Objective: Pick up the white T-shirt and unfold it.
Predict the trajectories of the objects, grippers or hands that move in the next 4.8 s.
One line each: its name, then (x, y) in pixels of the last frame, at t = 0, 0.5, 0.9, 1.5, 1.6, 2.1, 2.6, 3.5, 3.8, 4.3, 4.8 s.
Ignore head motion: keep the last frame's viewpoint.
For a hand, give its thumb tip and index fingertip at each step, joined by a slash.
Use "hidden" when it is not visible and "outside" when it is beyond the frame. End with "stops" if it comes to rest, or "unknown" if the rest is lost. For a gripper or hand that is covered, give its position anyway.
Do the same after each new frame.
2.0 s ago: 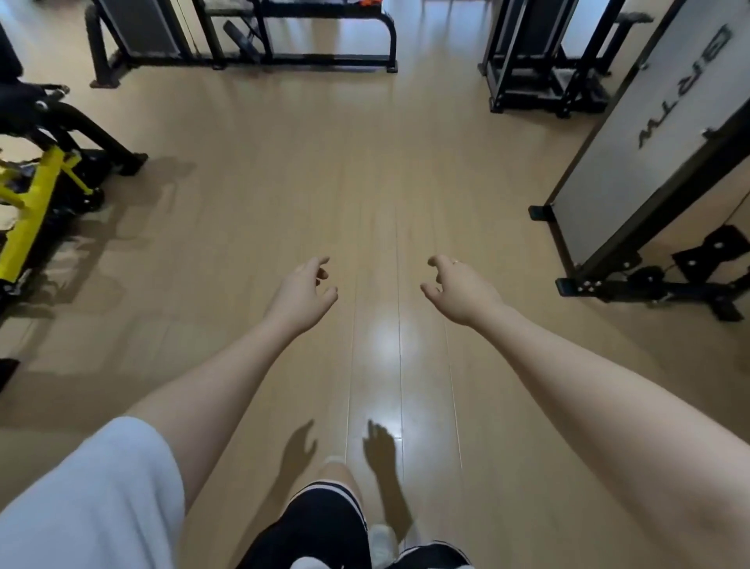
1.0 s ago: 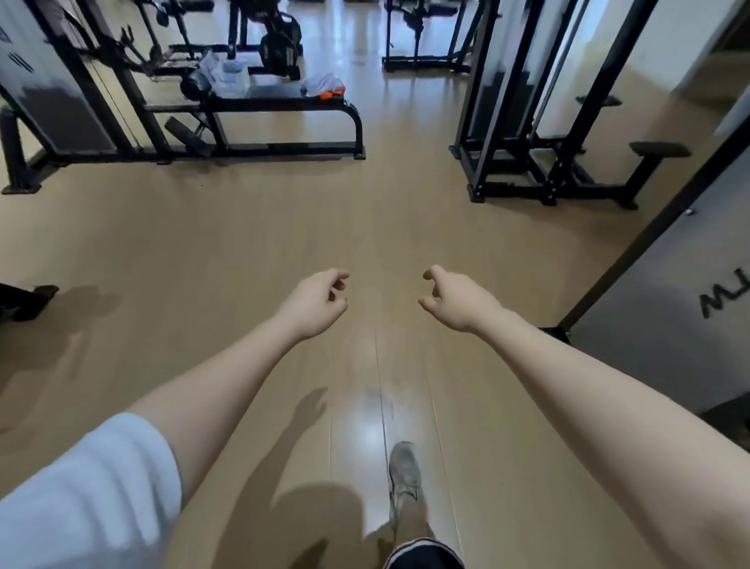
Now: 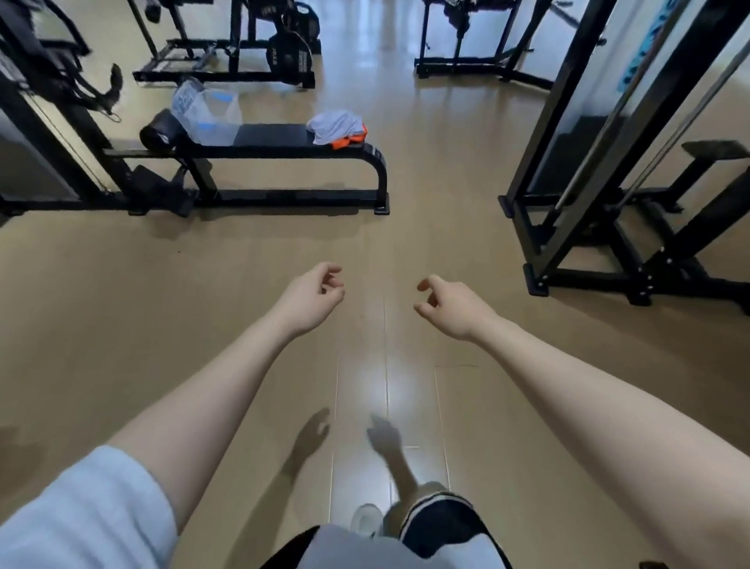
white sleeveless T-shirt: (335, 127) (335, 127) (335, 127) (335, 127) (335, 127) (335, 127) (332, 99) (321, 10) (314, 3) (318, 12) (327, 4)
left hand: (341, 287)/(342, 265) (367, 126)/(367, 118) (330, 94)/(329, 92) (332, 66)/(333, 68) (332, 66)/(332, 68) (328, 107)/(327, 112) (332, 86)/(330, 88) outside outside outside outside
right hand: (415, 301)/(420, 286) (411, 134)/(413, 133) (372, 93)/(372, 94) (359, 74)/(360, 79) (356, 76)/(357, 81) (346, 114)/(344, 116) (334, 86)/(336, 85) outside outside outside outside

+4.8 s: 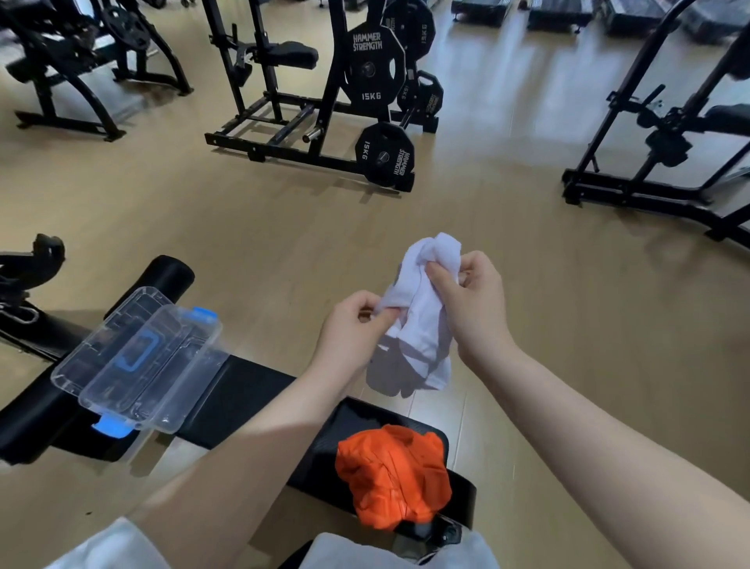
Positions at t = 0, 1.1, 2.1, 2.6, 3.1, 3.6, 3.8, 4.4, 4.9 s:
white sleeveless T-shirt: (417, 314) (380, 341) (369, 339) (348, 345) (372, 351) (367, 350) (372, 347) (352, 359) (365, 352)
left hand: (395, 310)/(391, 320) (404, 278)/(391, 258) (371, 206)/(374, 217) (356, 229)/(356, 236) (318, 322)/(316, 329) (306, 306)/(314, 306) (284, 301)/(291, 313) (313, 255)/(324, 261) (343, 309)/(346, 314)
right hand: (428, 261)/(443, 274) (406, 252)/(409, 263) (425, 262)/(415, 240) (368, 239)/(371, 249) (413, 239)/(413, 253) (449, 264)/(437, 271) (460, 265)/(460, 282) (341, 303)/(339, 291) (357, 275)/(366, 282)

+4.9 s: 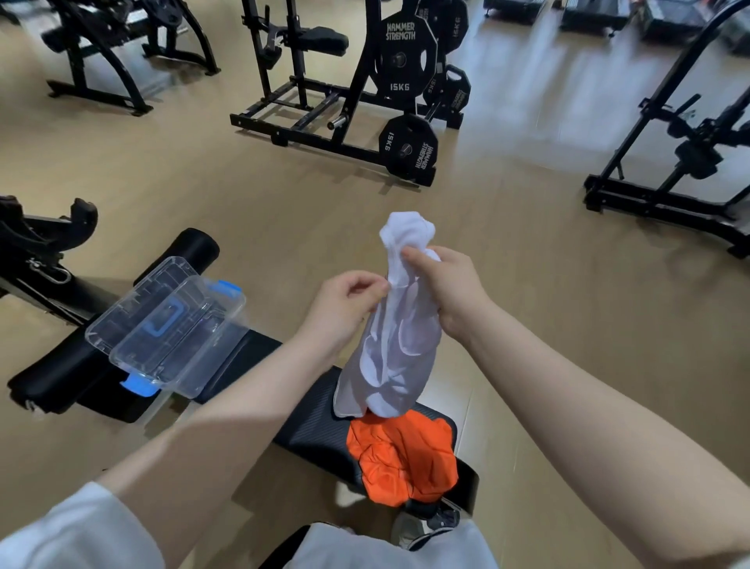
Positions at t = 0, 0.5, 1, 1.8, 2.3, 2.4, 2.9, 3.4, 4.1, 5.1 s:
white sleeveless T-shirt: (396, 328) (403, 324) (399, 336) (378, 343) (381, 371) (379, 362) (364, 360) (372, 356) (601, 397) (505, 531)
left hand: (385, 282)/(388, 286) (400, 289)/(399, 294) (356, 250)/(356, 257) (329, 248)/(326, 255) (402, 322)/(410, 309) (390, 306)/(382, 310) (369, 283)/(372, 297) (368, 278)/(375, 282) (652, 312)/(683, 302) (380, 464)/(385, 453)
right hand: (400, 251)/(408, 258) (411, 258)/(412, 268) (437, 288)/(424, 292) (449, 287)/(425, 275) (396, 306)/(386, 289) (399, 280)/(393, 259) (381, 305)/(379, 302) (423, 311)/(408, 304) (723, 295)/(709, 311) (478, 332)/(467, 339)

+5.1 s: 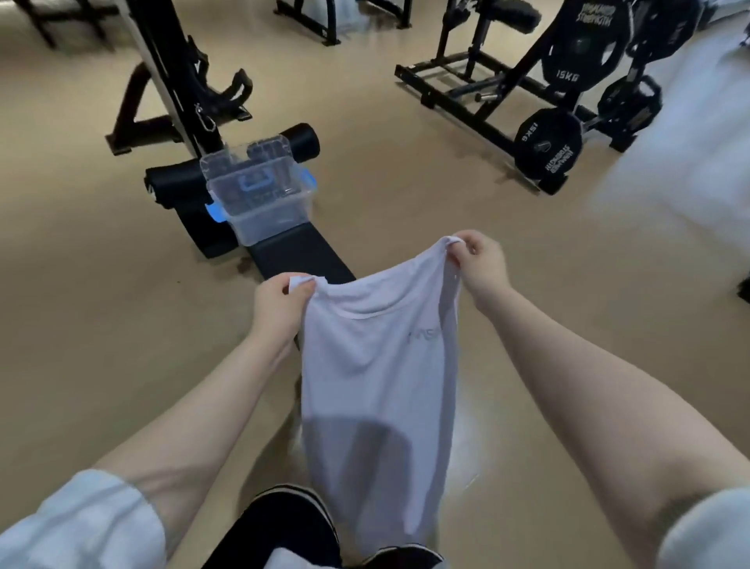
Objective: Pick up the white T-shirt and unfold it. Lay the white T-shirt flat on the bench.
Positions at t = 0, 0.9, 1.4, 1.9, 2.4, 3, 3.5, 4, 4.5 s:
white sleeveless T-shirt: (380, 399) (320, 293) (323, 294) (333, 306) (338, 309) (362, 309) (363, 312) (362, 301) (350, 302)
left hand: (309, 281)/(318, 277) (264, 244)/(264, 241) (303, 273)/(300, 267) (324, 290)/(316, 273) (386, 348)/(371, 335) (405, 350)/(397, 333) (416, 369)/(419, 374) (437, 352)/(430, 339) (390, 366)/(393, 363)
right hand: (455, 244)/(443, 247) (340, 223)/(337, 226) (317, 273)/(318, 265) (385, 299)/(393, 297) (410, 356)/(414, 363) (446, 328)/(446, 339) (454, 361)/(455, 365) (448, 334)/(442, 326) (434, 322)/(434, 323)

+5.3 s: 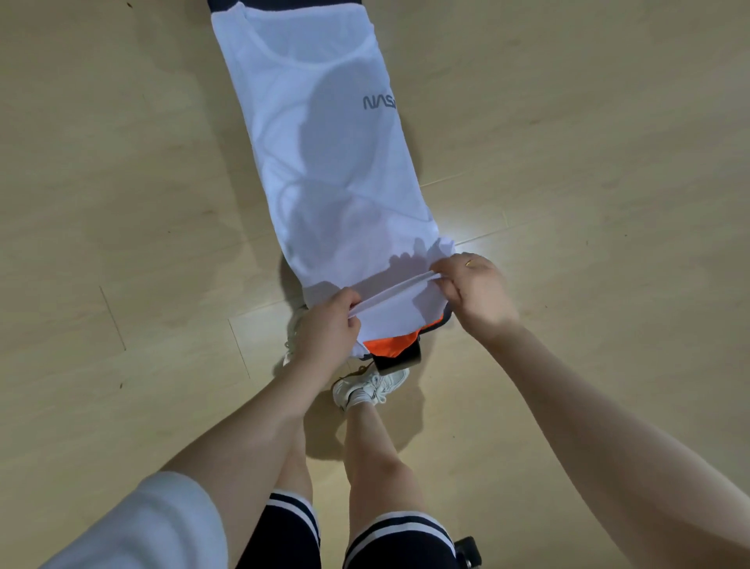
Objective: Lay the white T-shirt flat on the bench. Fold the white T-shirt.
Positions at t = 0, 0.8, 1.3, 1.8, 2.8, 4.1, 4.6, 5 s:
white sleeveless T-shirt: (334, 182) (336, 189) (324, 233) (326, 205) (317, 103) (308, 102) (303, 101) (318, 117)
left hand: (346, 313)/(353, 304) (350, 331)/(352, 328) (281, 380)/(291, 357) (278, 312)/(268, 301) (245, 6)/(247, 15) (235, 44)/(250, 2) (196, 58)/(214, 28) (219, 44)/(223, 44)
right hand: (438, 276)/(434, 277) (375, 313)/(387, 316) (426, 334)/(419, 332) (477, 275)/(472, 278) (369, 3)/(371, 17) (365, 118)/(385, 102) (307, 199)/(312, 199) (280, 221)/(283, 230)

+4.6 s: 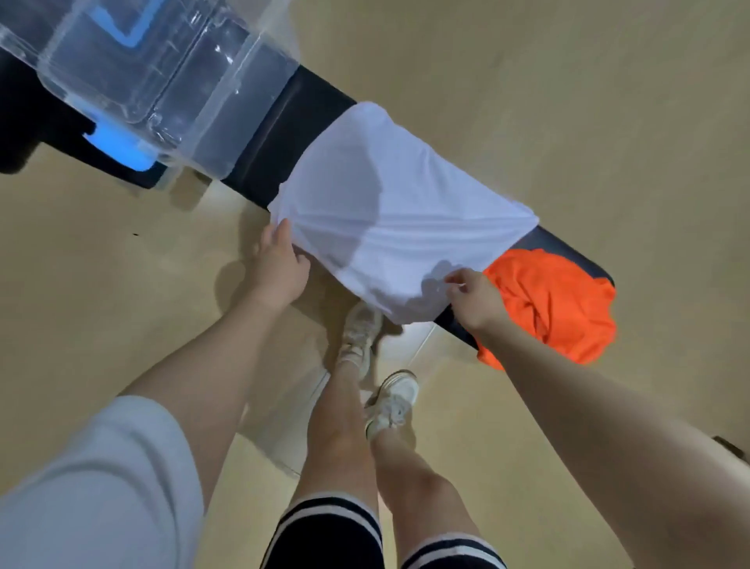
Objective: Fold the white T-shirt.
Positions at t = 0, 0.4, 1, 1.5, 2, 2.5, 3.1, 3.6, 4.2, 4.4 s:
white sleeveless T-shirt: (393, 217) (396, 215) (382, 229) (382, 230) (368, 236) (302, 406) (320, 359) (386, 201) stops
left hand: (296, 252)/(286, 218) (290, 225)/(286, 221) (271, 211)/(268, 221) (293, 206)/(284, 204) (263, 206)/(260, 205) (150, 337)/(144, 350) (247, 221)/(234, 237) (332, 110)/(333, 116) (350, 117)/(339, 121) (351, 105)/(340, 114)
right hand: (452, 287)/(448, 283) (421, 316)/(426, 320) (397, 330)/(392, 335) (384, 344)/(390, 324) (412, 346)/(412, 349) (438, 505)/(459, 483) (488, 356)/(489, 346) (499, 198)/(495, 200) (458, 182)/(487, 167) (466, 194)/(479, 190)

